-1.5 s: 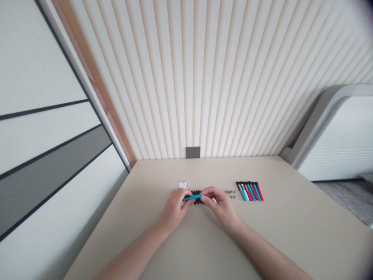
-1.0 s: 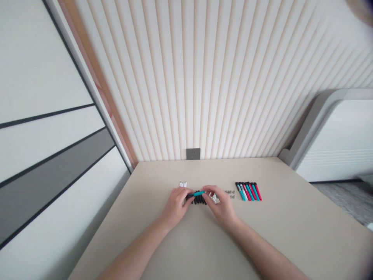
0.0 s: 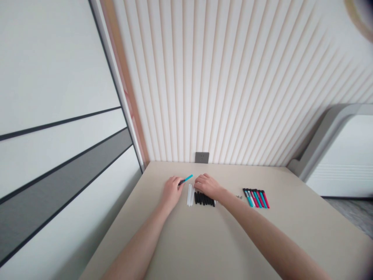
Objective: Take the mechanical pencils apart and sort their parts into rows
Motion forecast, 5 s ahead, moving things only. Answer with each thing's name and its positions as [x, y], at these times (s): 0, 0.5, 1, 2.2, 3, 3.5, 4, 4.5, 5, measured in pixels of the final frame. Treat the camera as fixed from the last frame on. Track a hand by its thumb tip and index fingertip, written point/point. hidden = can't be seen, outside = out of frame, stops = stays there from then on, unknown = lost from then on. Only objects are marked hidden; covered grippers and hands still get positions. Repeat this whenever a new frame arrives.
teal pen barrel: [187, 179] [188, 180] [189, 181] [189, 181] [191, 181] [200, 189] [201, 190] [204, 195] [205, 197]
thin white refill tube: [193, 195] [192, 195] [193, 195] [193, 195] [199, 185] [217, 189] [217, 189] [214, 196] [214, 197]
left hand: [183, 184]/[185, 183] [184, 185]/[187, 183] [186, 185]/[187, 183] [186, 185]/[187, 184] [188, 185]/[190, 184] [195, 192]/[197, 190] [195, 192]/[197, 190] [199, 196]/[201, 193] [200, 198]/[201, 196]
right hand: [196, 188]/[196, 188] [196, 188]/[197, 188] [197, 189]/[199, 189] [197, 190]/[198, 189] [208, 185]/[208, 188] [229, 189]/[227, 192] [229, 189]/[227, 192] [219, 198]/[215, 196] [219, 197]/[217, 196]

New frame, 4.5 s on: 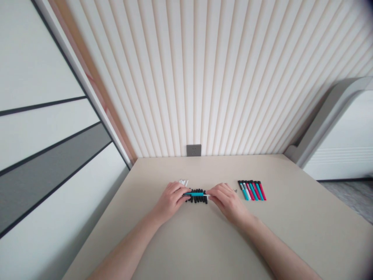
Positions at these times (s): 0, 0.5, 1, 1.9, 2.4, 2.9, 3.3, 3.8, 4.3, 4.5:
teal pen barrel: [195, 194] [196, 197] [193, 190] [192, 188] [192, 188] [192, 189] [192, 188] [192, 189] [193, 191] [190, 185]
thin white refill tube: [206, 195] [206, 197] [206, 189] [205, 186] [205, 186] [205, 188] [204, 187] [205, 187] [204, 192] [202, 183]
small metal spring: hidden hidden hidden hidden [216, 186] [213, 187] [211, 186] [211, 186] [208, 193] [207, 182]
left hand: [189, 197]/[191, 193] [190, 199]/[192, 196] [187, 193]/[189, 190] [186, 192]/[187, 189] [186, 192]/[187, 189] [187, 192]/[188, 189] [186, 191]/[187, 189] [187, 192]/[188, 190] [187, 193]/[190, 191] [185, 189]/[187, 187]
right hand: [211, 198]/[206, 196] [211, 197]/[209, 195] [221, 186]/[215, 182] [219, 192]/[216, 194] [219, 185]/[217, 184] [218, 185]/[215, 185] [218, 186]/[214, 186] [217, 187]/[214, 187] [212, 192]/[209, 197] [213, 191]/[209, 183]

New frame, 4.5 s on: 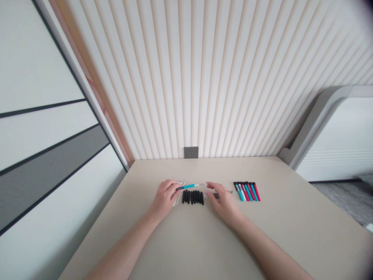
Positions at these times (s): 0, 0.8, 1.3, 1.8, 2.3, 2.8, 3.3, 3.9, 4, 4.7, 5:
teal pen barrel: [187, 187] [185, 185] [187, 187] [191, 194] [192, 195] [192, 193] [193, 192] [193, 193] [194, 194] [193, 194] [193, 191]
black grip section: [202, 198] [203, 197] [211, 184] [202, 193] [204, 195] [205, 193] [205, 192] [205, 194] [207, 195] [206, 196] [205, 192]
right hand: [209, 192]/[205, 185] [205, 199]/[200, 195] [217, 183]/[216, 179] [207, 192]/[206, 187] [208, 192]/[208, 205] [207, 195]/[205, 193] [209, 194]/[208, 185] [210, 193]/[208, 197] [212, 190]/[209, 199] [227, 180]/[224, 181] [224, 190]/[223, 190]

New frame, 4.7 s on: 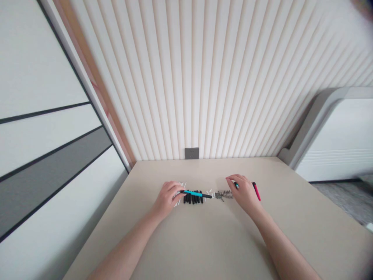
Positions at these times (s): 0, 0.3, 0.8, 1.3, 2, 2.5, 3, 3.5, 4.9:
black grip section: [207, 196] [206, 192] [206, 189] [205, 188] [207, 189] [207, 192] [208, 190] [206, 188] [207, 192]
silver cone tip: hidden hidden [220, 188] [214, 187] [214, 188] [214, 192] [215, 190] [213, 186] [213, 191]
right hand: [228, 180]/[225, 181] [225, 190]/[224, 190] [221, 186]/[220, 189] [217, 188]/[216, 187] [215, 189]/[213, 189] [214, 190]/[215, 197] [214, 192]/[212, 190] [215, 189]/[213, 183] [214, 193]/[212, 194]

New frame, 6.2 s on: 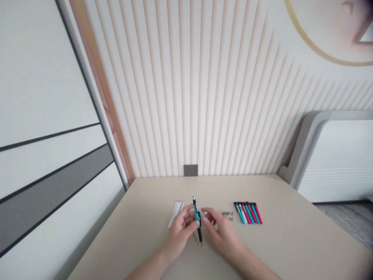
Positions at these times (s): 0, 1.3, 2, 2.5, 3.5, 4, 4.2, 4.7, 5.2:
teal pen barrel: [196, 214] [206, 220] [208, 216] [209, 215] [240, 176] [261, 176] [262, 176] [263, 179] [263, 179]
black grip section: [200, 233] [206, 243] [208, 237] [208, 234] [255, 193] [268, 183] [268, 183] [270, 186] [270, 186]
silver cone tip: [202, 243] [206, 252] [208, 250] [206, 246] hidden hidden hidden hidden [274, 191]
left hand: [199, 222]/[198, 206] [206, 238]/[199, 206] [210, 244]/[204, 211] [209, 243]/[204, 211] [207, 233]/[209, 235] unknown
right hand: [205, 219]/[200, 213] [205, 223]/[205, 201] [206, 220]/[207, 199] [207, 220]/[208, 199] [244, 185]/[241, 186] [267, 182]/[265, 185] [267, 182]/[267, 182] [270, 187]/[268, 181] [262, 197]/[257, 193]

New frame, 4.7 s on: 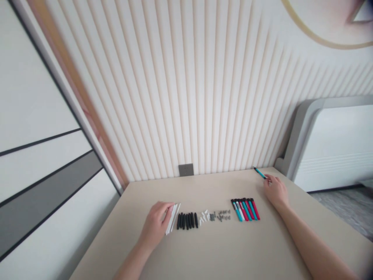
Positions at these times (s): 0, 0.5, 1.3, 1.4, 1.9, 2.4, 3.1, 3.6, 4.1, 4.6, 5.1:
black grip section: [179, 222] [179, 222] [179, 222] [179, 222] [179, 222] [181, 217] [197, 220] [197, 223] [194, 235] [192, 228] [178, 222]
left hand: [173, 210]/[176, 208] [171, 221]/[181, 212] [177, 222]/[181, 211] [180, 228]/[183, 213] [180, 233]/[182, 218] [185, 229]/[183, 212] [192, 238]/[192, 219] [172, 217]/[175, 216] [168, 212]/[172, 211] [188, 232]/[195, 226] [180, 227]/[182, 224]
right hand: [266, 181]/[264, 176] [259, 193]/[253, 189] [256, 194]/[251, 191] [256, 194]/[251, 191] [255, 195]/[251, 192] [219, 211]/[213, 207] [196, 224]/[192, 226] [198, 224]/[193, 225] [192, 233]/[191, 235] [196, 232]/[191, 231] [212, 207]/[210, 209]

